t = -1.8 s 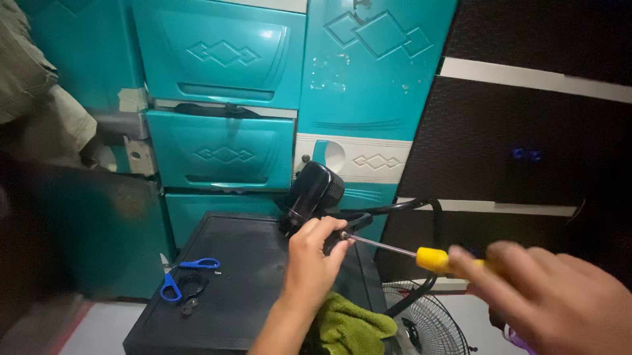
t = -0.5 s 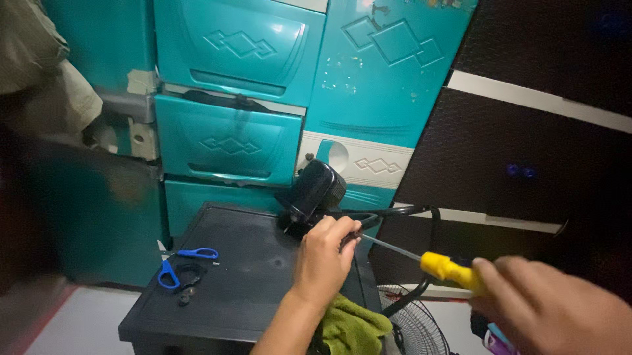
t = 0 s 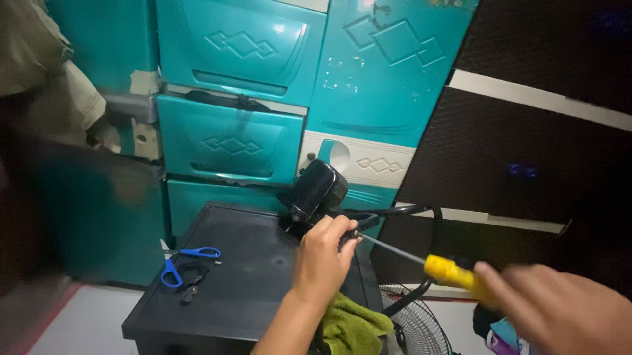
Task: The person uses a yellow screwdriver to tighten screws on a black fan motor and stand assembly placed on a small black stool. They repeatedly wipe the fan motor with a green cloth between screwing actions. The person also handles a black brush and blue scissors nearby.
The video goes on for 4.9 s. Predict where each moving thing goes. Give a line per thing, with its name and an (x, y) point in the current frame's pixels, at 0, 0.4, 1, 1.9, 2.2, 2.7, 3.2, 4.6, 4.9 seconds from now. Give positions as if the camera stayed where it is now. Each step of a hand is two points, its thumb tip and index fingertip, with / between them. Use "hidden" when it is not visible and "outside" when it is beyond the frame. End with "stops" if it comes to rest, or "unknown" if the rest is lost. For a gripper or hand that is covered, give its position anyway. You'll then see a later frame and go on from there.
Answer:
yellow screwdriver: (440, 268) (443, 267) (442, 258) (439, 260) (440, 255) (438, 251) (428, 264) (430, 264) (423, 268)
right hand: (495, 321)/(477, 269) (480, 301)/(491, 278) (498, 285)/(488, 253) (497, 299)/(489, 256) (499, 281)/(507, 233) (506, 271)/(517, 257) (472, 314)/(475, 268) (474, 313)/(473, 267) (478, 315)/(465, 266)

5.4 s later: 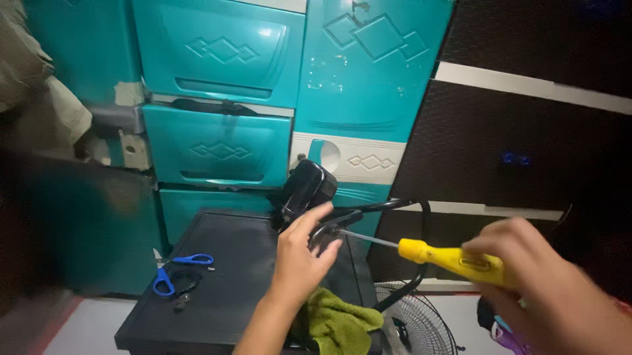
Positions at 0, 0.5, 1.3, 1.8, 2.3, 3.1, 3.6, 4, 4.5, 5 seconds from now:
yellow screwdriver: (415, 250) (412, 253) (409, 249) (410, 251) (413, 251) (415, 269) (412, 257) (414, 259) (419, 250) (411, 260)
left hand: (336, 241)/(329, 209) (332, 239)/(333, 222) (332, 238)/(334, 218) (332, 241)/(333, 218) (332, 238)/(337, 218) (336, 238)/(330, 228) (331, 237)/(326, 206) (329, 239)/(321, 204) (311, 225)/(331, 229) (316, 225)/(330, 226)
right hand: (475, 290)/(466, 248) (467, 291)/(469, 258) (470, 270)/(475, 256) (493, 305)/(472, 263) (479, 269)/(488, 286) (456, 308)/(451, 269) (487, 312)/(470, 267) (473, 266)/(478, 283) (494, 288)/(472, 251) (444, 270)/(459, 296)

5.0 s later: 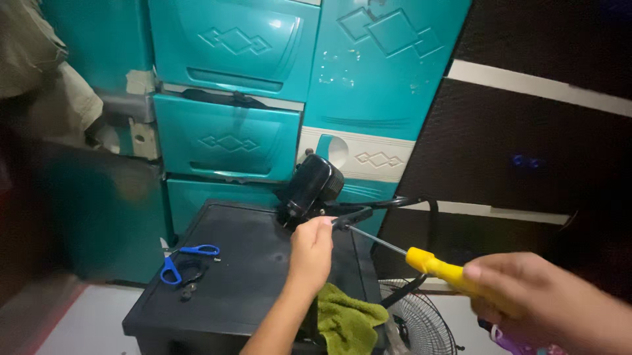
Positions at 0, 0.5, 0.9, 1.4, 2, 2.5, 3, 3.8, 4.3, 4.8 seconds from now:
yellow screwdriver: (420, 259) (417, 255) (419, 250) (424, 244) (426, 257) (425, 245) (425, 253) (416, 248) stops
right hand: (453, 271)/(466, 297) (485, 291)/(462, 254) (457, 286)/(465, 255) (487, 287)/(480, 243) (464, 300)/(461, 254) (477, 289)/(475, 251) (489, 283)/(462, 250) (476, 287)/(447, 239) (446, 298)/(433, 248) (438, 286)/(431, 246)

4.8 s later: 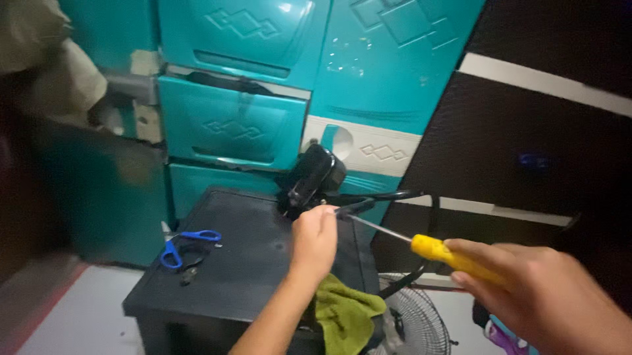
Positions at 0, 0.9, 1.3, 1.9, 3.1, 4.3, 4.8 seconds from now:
yellow screwdriver: (428, 248) (352, 255) (337, 257) (337, 255) (337, 255) hidden hidden
black fan motor and stand: (347, 199) (342, 197) (348, 195) (344, 192) (344, 192) (325, 207) (339, 206)
black bristle brush: hidden hidden hidden hidden hidden (332, 263) (350, 249)
left hand: (330, 207)/(340, 208) (355, 222)/(349, 208) (356, 222)/(354, 208) (296, 230)/(284, 230) (99, 247)/(60, 191) (305, 243)/(310, 217) (315, 244)/(321, 220)
right hand: (450, 284)/(443, 242) (359, 270)/(366, 260) (353, 265)/(361, 251) outside (97, 335)/(113, 301) (371, 291)/(366, 257) (369, 291)/(360, 251)

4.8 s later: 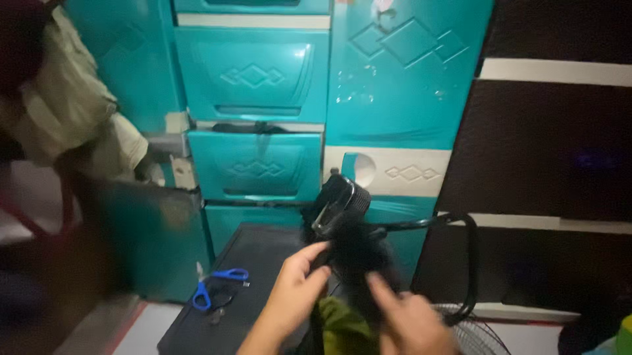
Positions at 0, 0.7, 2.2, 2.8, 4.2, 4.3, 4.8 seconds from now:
black bristle brush: (368, 274) (360, 262) (351, 255) (322, 261) (327, 288) (333, 304) (345, 336)
left hand: (328, 271)/(334, 247) (302, 243)/(337, 246) (244, 232)/(312, 236) (258, 231)/(313, 239) (263, 227)/(310, 234) (266, 228)/(314, 237) (272, 237)/(312, 235)
right hand: (393, 316)/(378, 275) (371, 321)/(361, 263) (369, 308)/(361, 258) (334, 317)/(333, 260) (326, 329)/(329, 277) (333, 342)/(334, 291) outside/(371, 314)

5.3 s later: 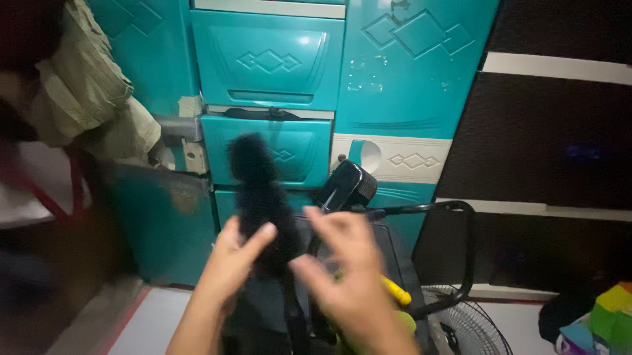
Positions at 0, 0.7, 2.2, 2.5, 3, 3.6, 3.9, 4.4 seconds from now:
yellow screwdriver: (386, 283) (386, 283) (373, 268) (377, 268) (462, 267) (422, 248) (419, 251) (419, 259)
black bristle brush: (276, 242) (292, 261) (276, 279) stops
green cloth: (400, 325) (355, 307) stops
left hand: (271, 229)/(266, 218) (299, 252)/(284, 238) (356, 229)/(346, 212) (349, 231)/(344, 217) (351, 233)/(352, 211) stops
right hand: (301, 267)/(313, 213) (383, 305)/(394, 296) (386, 279)/(396, 267) (395, 292)/(405, 279) (503, 269)/(509, 256) (468, 284)/(479, 251) (463, 291)/(474, 251) (451, 302)/(462, 263)

